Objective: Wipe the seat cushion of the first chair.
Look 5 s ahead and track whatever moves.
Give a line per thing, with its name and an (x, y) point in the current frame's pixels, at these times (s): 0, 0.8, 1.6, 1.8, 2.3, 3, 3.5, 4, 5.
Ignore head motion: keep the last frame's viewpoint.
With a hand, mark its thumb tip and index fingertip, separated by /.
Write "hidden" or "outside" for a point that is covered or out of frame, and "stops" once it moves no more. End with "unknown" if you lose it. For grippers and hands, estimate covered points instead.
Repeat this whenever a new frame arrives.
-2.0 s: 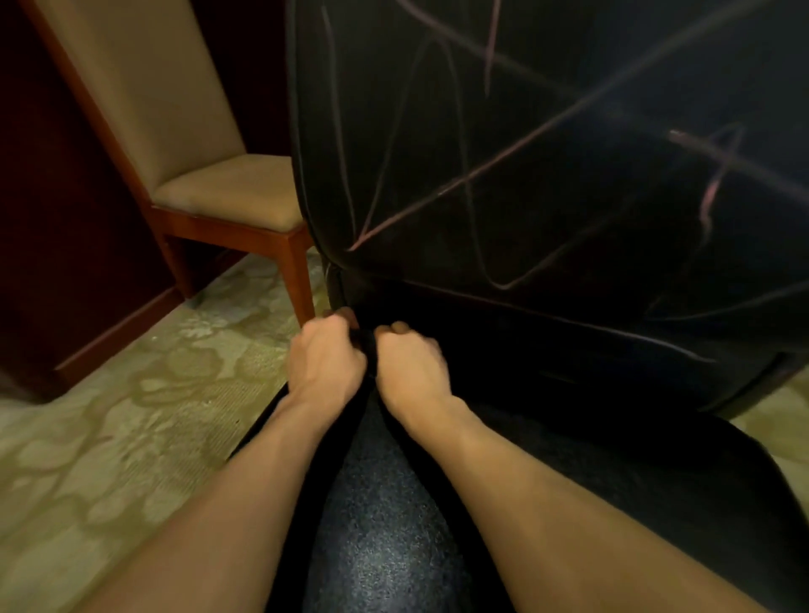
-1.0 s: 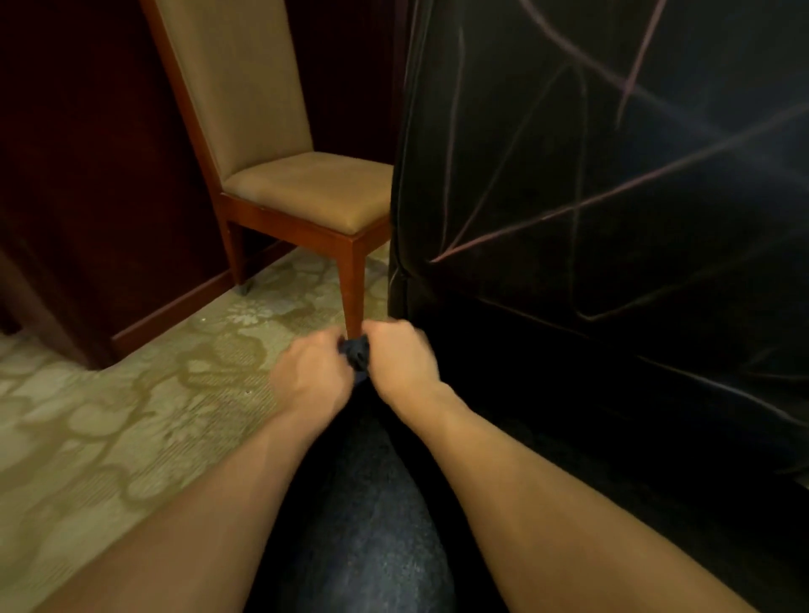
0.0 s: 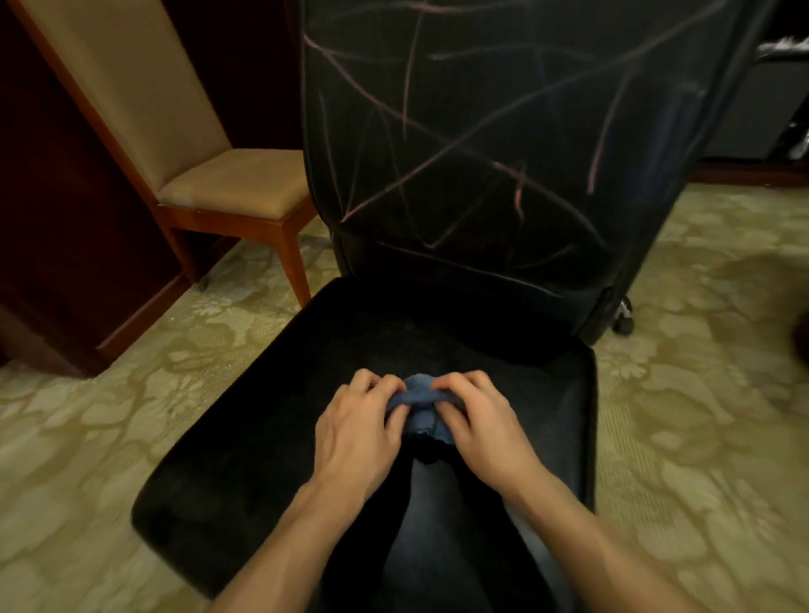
blue cleaning cloth: (423, 407) (531, 532) (503, 486) (512, 422) (520, 445) (604, 350) (617, 467) (656, 439) (685, 568)
black swivel chair with chalk-marked backrest: (449, 297) (449, 297) (449, 297) (449, 297) (449, 297) (449, 297) (466, 307) (491, 303) (541, 323)
left hand: (407, 400)/(407, 384) (506, 536)/(506, 479) (477, 479)/(494, 464) (479, 431)/(499, 405) (499, 430)/(514, 415) (598, 333)/(601, 325) (614, 457)/(618, 457) (640, 427)/(649, 411) (669, 547)/(680, 526)
right hand: (440, 400)/(430, 387) (560, 531)/(549, 498) (524, 481)/(515, 461) (531, 428)/(522, 411) (544, 437)/(531, 429) (608, 360)/(600, 342) (623, 486)/(605, 473) (663, 444)/(644, 425) (695, 579)/(668, 545)

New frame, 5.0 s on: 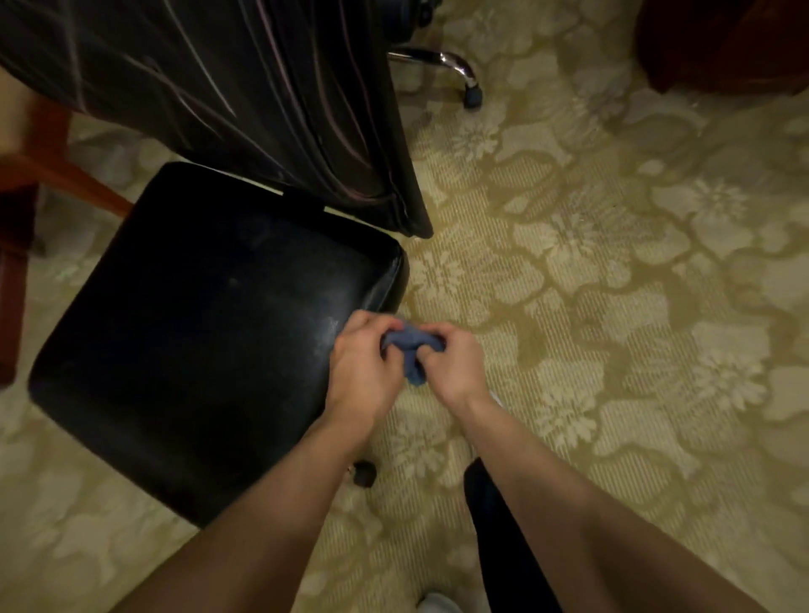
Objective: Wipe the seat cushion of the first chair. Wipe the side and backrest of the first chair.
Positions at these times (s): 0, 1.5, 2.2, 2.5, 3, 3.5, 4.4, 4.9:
blue cleaning cloth: (411, 349) outside hidden hidden hidden hidden hidden hidden
left hand: (387, 346)/(399, 326) outside unknown
right hand: (424, 350)/(412, 334) outside unknown

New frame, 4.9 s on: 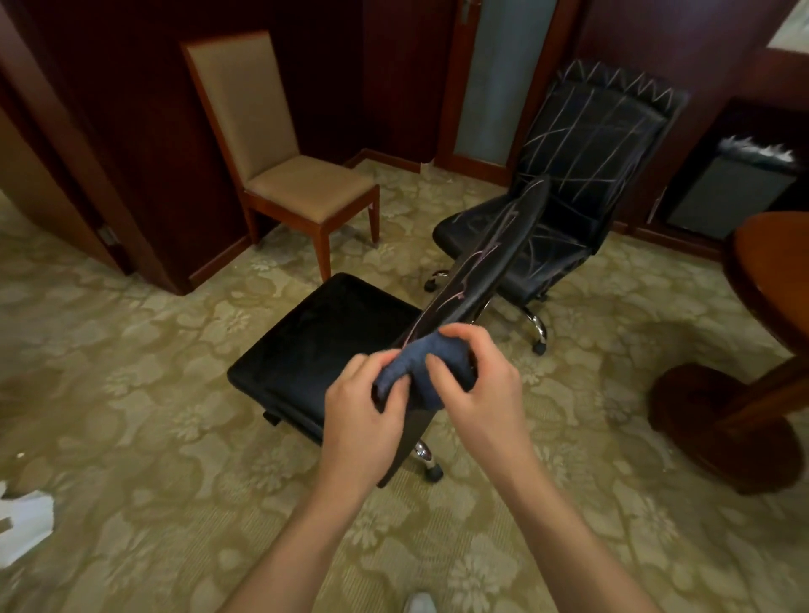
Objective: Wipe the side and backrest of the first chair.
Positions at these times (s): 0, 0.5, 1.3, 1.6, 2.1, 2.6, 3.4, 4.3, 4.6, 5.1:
blue cleaning cloth: (426, 369) (471, 347) (477, 352) (505, 318) (504, 326) (476, 353) (479, 358) (465, 386) (468, 378) (478, 369)
black swivel chair with chalk-marked backrest: (411, 335) (413, 335) (433, 349) stops
left hand: (403, 375)/(406, 351) (449, 358)/(453, 340) (462, 343)/(459, 320) (469, 326)/(473, 289) (475, 338)/(477, 309) (458, 362)/(464, 351) (463, 366)/(463, 340) (457, 388)/(462, 380) (456, 387)/(456, 363) (470, 379)/(465, 365)
right hand: (430, 357)/(440, 329) (475, 334)/(487, 313) (504, 355)/(516, 344) (520, 328)/(540, 302) (507, 310)/(544, 290) (473, 334)/(487, 324) (476, 346)/(485, 349) (461, 364)/(476, 355) (475, 359)/(484, 366) (476, 362)/(487, 360)

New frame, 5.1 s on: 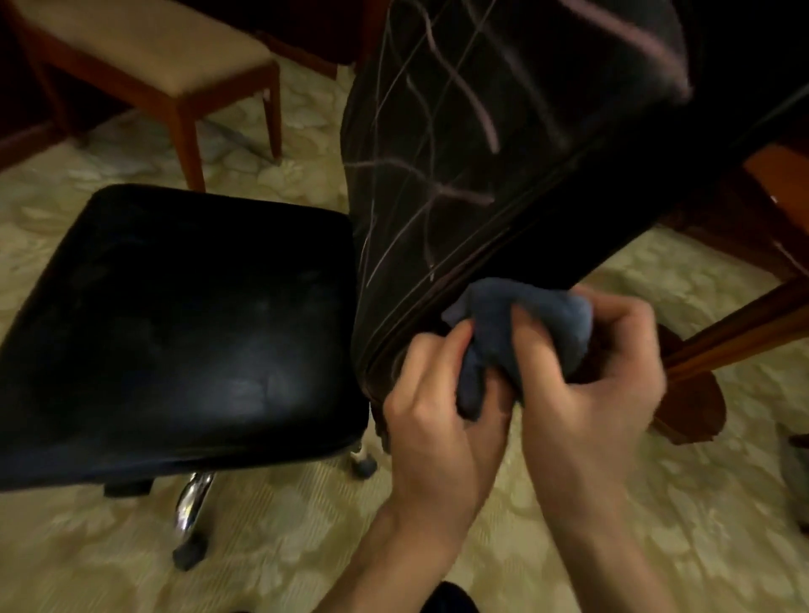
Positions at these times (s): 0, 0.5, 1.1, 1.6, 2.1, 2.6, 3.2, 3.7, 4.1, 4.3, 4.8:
blue cleaning cloth: (516, 335) (476, 352) (408, 423) (435, 401) (397, 442) (428, 413) (423, 407) (417, 426) (414, 381) (409, 389) (414, 372)
left hand: (490, 359)/(471, 325) (462, 368)/(467, 344) (406, 434)/(407, 419) (423, 418)/(422, 388) (394, 454)/(398, 434) (413, 426)/(409, 391) (402, 421)/(396, 387) (400, 435)/(403, 408) (410, 389)/(411, 368) (413, 407)/(414, 400) (416, 388)/(411, 365)
right hand: (519, 317)/(551, 313) (482, 332)/(490, 354) (408, 418)/(414, 417) (441, 389)/(442, 386) (385, 436)/(383, 431) (437, 396)/(434, 390) (439, 394)/(438, 384) (426, 415)/(422, 412) (408, 383)/(411, 385) (407, 394)/(408, 395) (416, 377)/(416, 385)

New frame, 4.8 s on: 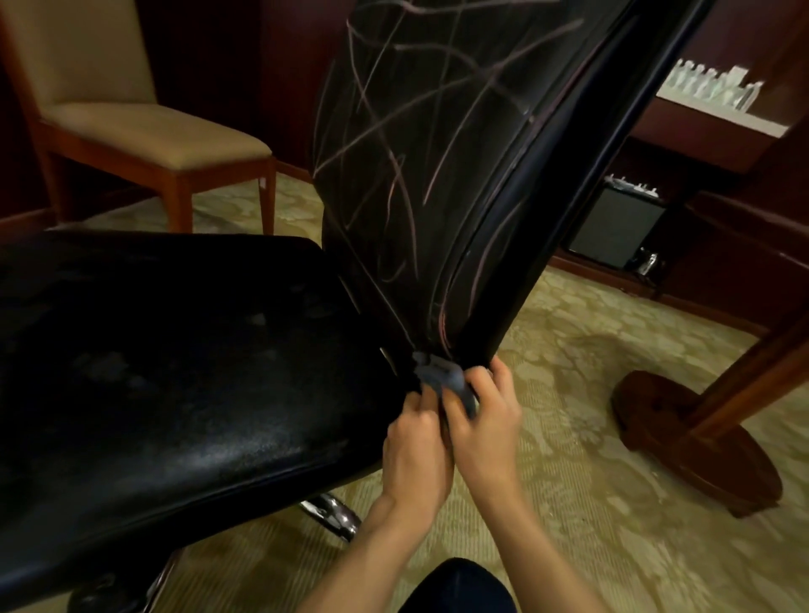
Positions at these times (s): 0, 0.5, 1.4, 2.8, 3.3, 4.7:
blue cleaning cloth: (445, 382) (453, 397) (467, 265) (659, 22) (517, 223) (526, 228)
black swivel chair with chalk-marked backrest: (375, 303) (392, 314) (401, 316) (437, 280) (416, 273) (426, 316)
left hand: (450, 405)/(438, 380) (434, 394)/(422, 376) (453, 294)/(468, 258) (632, 21)/(625, 5) (481, 253)/(495, 196) (514, 250)/(501, 180)
right hand: (449, 387)/(452, 391) (484, 366)/(479, 364) (482, 271)/(483, 279) outside/(696, 10) (550, 201)/(540, 200) (534, 222)/(547, 220)

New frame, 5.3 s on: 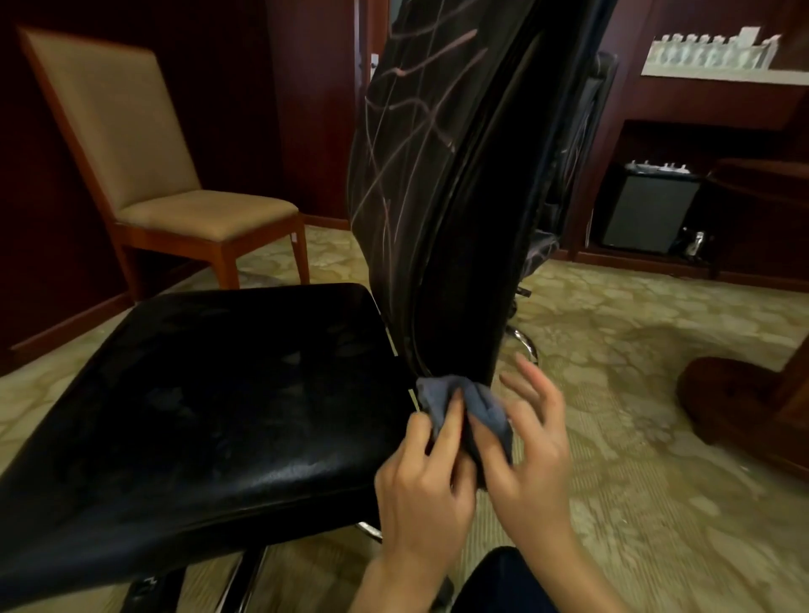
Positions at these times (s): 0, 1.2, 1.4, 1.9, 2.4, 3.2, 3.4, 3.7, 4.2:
blue cleaning cloth: (465, 415) (448, 386) (432, 346) (483, 340) (453, 393) (456, 340) (459, 310) (478, 388) (439, 343)
black swivel chair with chalk-marked backrest: (398, 335) (398, 335) (398, 335) (408, 329) (397, 325) (377, 314) (379, 309) (369, 308) (351, 292)
left hand: (462, 442)/(457, 397) (429, 398)/(418, 357) (416, 361)/(402, 321) (463, 356)/(458, 323) (440, 401)/(435, 367) (444, 356)/(430, 319) (458, 330)/(441, 295) (462, 388)/(460, 361) (433, 341)/(424, 320)
right hand: (478, 413)/(473, 399) (473, 384)/(473, 376) (450, 336)/(451, 333) (500, 336)/(503, 332) (471, 380)/(471, 378) (479, 330)/(480, 327) (473, 297)/(473, 301) (489, 378)/(493, 376) (460, 334)/(453, 328)

